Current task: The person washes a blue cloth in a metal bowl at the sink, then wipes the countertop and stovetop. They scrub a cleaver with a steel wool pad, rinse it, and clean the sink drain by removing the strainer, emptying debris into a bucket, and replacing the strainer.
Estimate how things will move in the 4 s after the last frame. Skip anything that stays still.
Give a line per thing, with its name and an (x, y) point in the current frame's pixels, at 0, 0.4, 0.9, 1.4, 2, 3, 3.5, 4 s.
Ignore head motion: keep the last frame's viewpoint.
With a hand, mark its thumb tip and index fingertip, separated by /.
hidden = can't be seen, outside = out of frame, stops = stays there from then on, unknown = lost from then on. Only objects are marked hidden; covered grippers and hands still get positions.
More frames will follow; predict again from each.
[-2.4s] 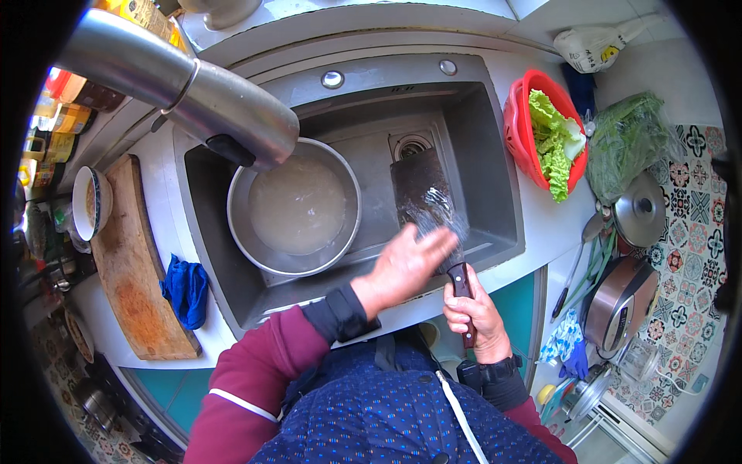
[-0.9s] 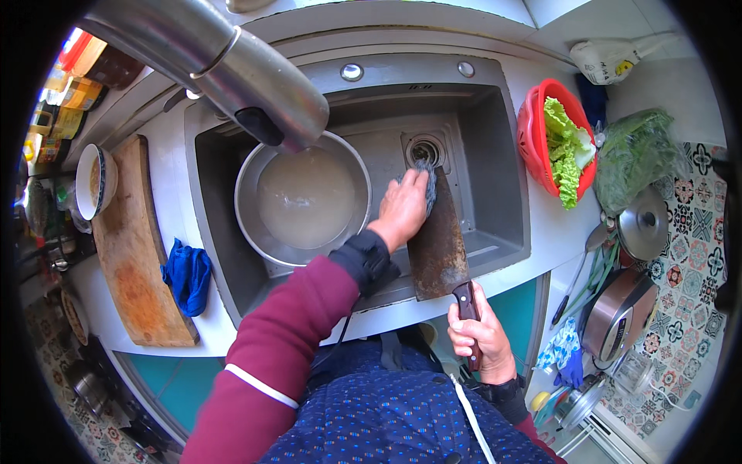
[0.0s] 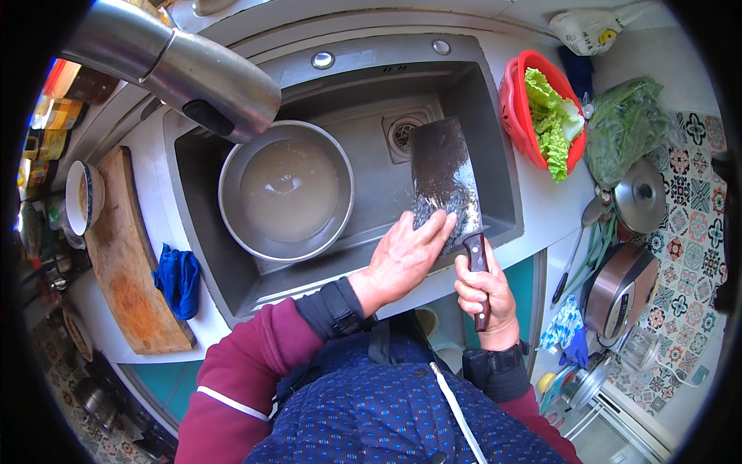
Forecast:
cleaver with dark wooden handle: (446, 188) (462, 193) (446, 209) (440, 205) (434, 192) (414, 213) (439, 225) (438, 205)
steel wool pad: (441, 215) (442, 202) (416, 169) (301, 184) (352, 204) (447, 218) (382, 188) (316, 196)
left hand: (421, 240)/(448, 210) (425, 228)/(450, 199) (400, 192)/(423, 164) (298, 185)/(301, 166) (345, 218)/(355, 195) (440, 232)/(449, 213) (379, 186)/(381, 170) (312, 198)/(315, 177)
right hand: (468, 277)/(469, 234) (480, 283)/(483, 239) (472, 306)/(472, 257) (477, 291)/(492, 254) (451, 280)/(463, 246) (462, 294)/(462, 265) (465, 303)/(471, 274) (468, 283)/(473, 252)

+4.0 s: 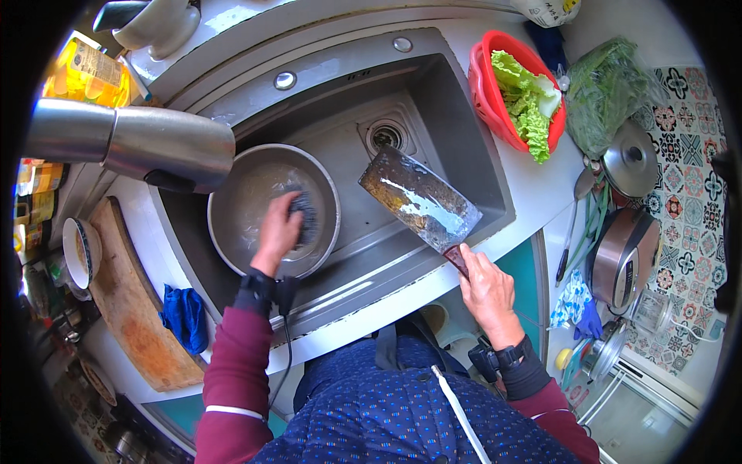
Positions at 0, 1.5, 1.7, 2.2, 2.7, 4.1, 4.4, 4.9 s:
cleaver with dark wooden handle: (423, 205) (442, 186) (392, 195) (379, 202) (369, 192) (406, 189) (399, 188) (402, 177)
steel wool pad: (301, 216) (370, 204) stops
left hand: (299, 217)/(298, 195) (313, 209)/(312, 206) (250, 209)/(250, 207) (259, 209)/(251, 202) (396, 252)/(388, 200) (285, 229)/(280, 215) (325, 208)/(328, 222) (415, 242)/(417, 185)
right hand: (465, 278)/(465, 247) (480, 265)/(471, 248) (444, 258)/(428, 244) (432, 250)/(413, 249) (446, 252)/(419, 263) (463, 246)/(430, 248) (451, 244)/(421, 246) (468, 256)/(436, 257)

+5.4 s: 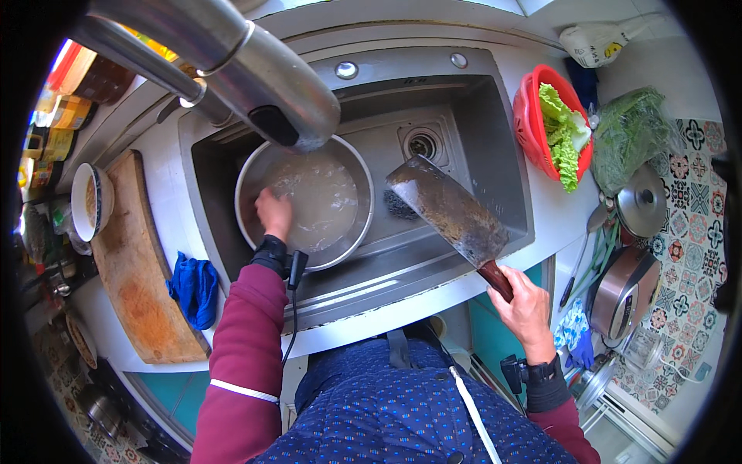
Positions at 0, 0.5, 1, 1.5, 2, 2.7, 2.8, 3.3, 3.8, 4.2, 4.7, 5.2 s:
cleaver with dark wooden handle: (452, 216) (422, 208) (454, 221) (430, 221) (356, 227) hidden hidden hidden hidden hidden hidden hidden
left hand: (287, 192)/(279, 189) (494, 263)/(491, 225) (324, 198)/(309, 182) (329, 205)/(321, 211) (435, 257)/(434, 237) unknown
right hand: (494, 290)/(501, 267) (487, 284)/(489, 261) (503, 297)/(510, 275) (484, 294)/(491, 269) (446, 281)/(461, 253) (464, 330)/(467, 316) (423, 343)/(428, 330) (359, 376)/(367, 361) (352, 397)/(359, 388) (348, 393)/(353, 384) (359, 379)/(366, 373) (413, 320)/(424, 304)

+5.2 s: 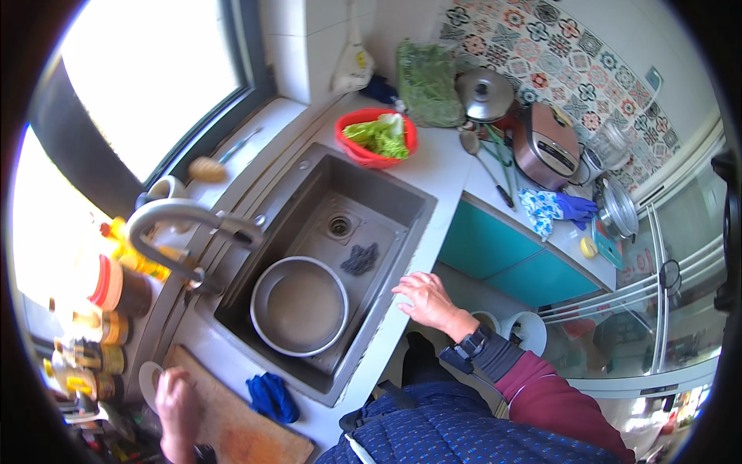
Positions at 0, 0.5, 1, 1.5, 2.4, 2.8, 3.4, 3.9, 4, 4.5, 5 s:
metal spatula with black handle: (486, 166) (483, 167) (476, 197) (318, 275) (331, 275) (272, 326) (117, 446) (110, 440) (113, 439) (117, 437) (121, 445)
left hand: (183, 389)/(186, 387) (344, 379)/(335, 371) (240, 352)/(235, 351) (184, 299)/(188, 307) (325, 292)/(324, 284) (281, 342)/(284, 341) (124, 439)/(135, 438) (113, 432)/(123, 429) (118, 431)/(128, 429) (120, 429)/(131, 427) (129, 437)/(137, 440)
right hand: (403, 304)/(399, 290) (504, 205)/(501, 198) (505, 247)/(504, 240) (382, 296)/(368, 293) (382, 250)/(362, 255) (327, 295)/(305, 300) (342, 330)/(324, 331) (353, 331)/(335, 332) (354, 332)/(336, 332) (353, 337)/(336, 336) (372, 329)/(356, 331)

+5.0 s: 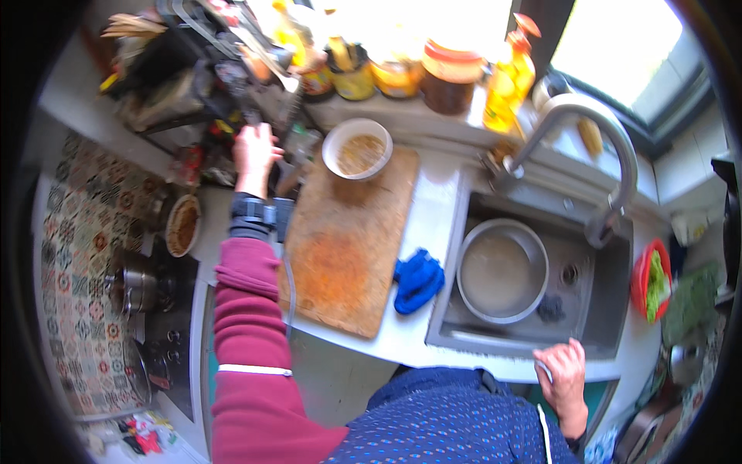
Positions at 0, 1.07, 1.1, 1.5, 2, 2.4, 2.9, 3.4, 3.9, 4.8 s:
steel wool pad: (551, 307) (551, 307) (551, 307) (547, 305) (542, 322) (573, 289) (501, 266) (498, 266) (497, 263) (509, 268)
blue cloth: (419, 281) (479, 316) (485, 317) (402, 294) (391, 285) (394, 285) (401, 286) (405, 285) stops
left hand: (266, 123)/(268, 132) (465, 316)/(479, 292) (474, 317)/(488, 294) (401, 299)/(400, 276) (388, 306)/(391, 280) (392, 305)/(394, 278) (402, 309)/(404, 282) (407, 310)/(408, 281) stops
right hand: (539, 367)/(538, 355) (549, 355)/(553, 345) (549, 352)/(552, 341) (555, 318)/(552, 302) (542, 319)/(536, 312) (580, 296)/(578, 292) (504, 277)/(497, 260) (498, 281)/(490, 265) (499, 277)/(490, 266) (516, 289)/(507, 281)

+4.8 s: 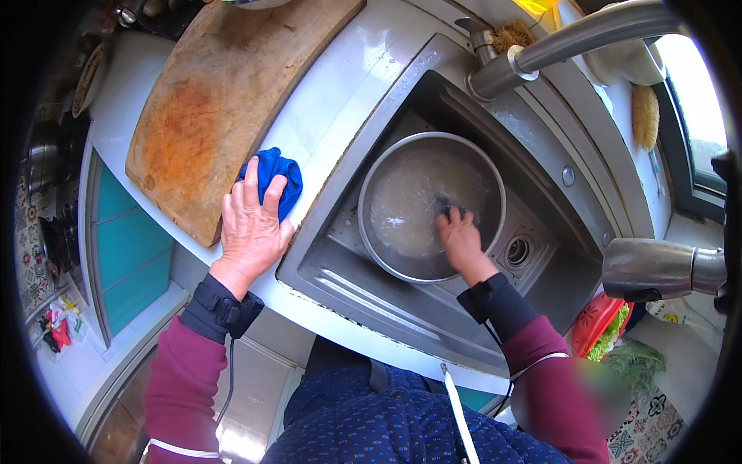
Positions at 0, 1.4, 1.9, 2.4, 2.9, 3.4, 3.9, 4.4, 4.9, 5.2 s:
steel wool pad: (446, 210) (420, 248) (370, 187) (380, 178) (390, 169) (437, 277) (419, 231) (422, 191) (419, 173) (470, 280)
large metal bowl: (431, 206) (429, 214) (432, 213) (485, 233) (569, 307) (565, 320) (577, 315) (524, 309) (425, 217) (414, 216)
left hand: (273, 217)/(280, 176) (344, 239)/(358, 209) (389, 224)/(393, 213) (371, 223)/(374, 220) (373, 167)/(388, 151) (426, 271)/(430, 257) (400, 223)/(417, 211) (399, 190)/(407, 169) (384, 170)/(403, 140) (432, 266)/(458, 257)
right hand: (446, 237)/(439, 221) (473, 261)/(475, 244) (447, 240)/(463, 186) (499, 264)/(499, 238) (564, 337)/(572, 322) (561, 356)/(575, 343) (554, 350)/(569, 345) (513, 340)/(519, 343) (465, 248)/(474, 257) (450, 279)/(460, 268)

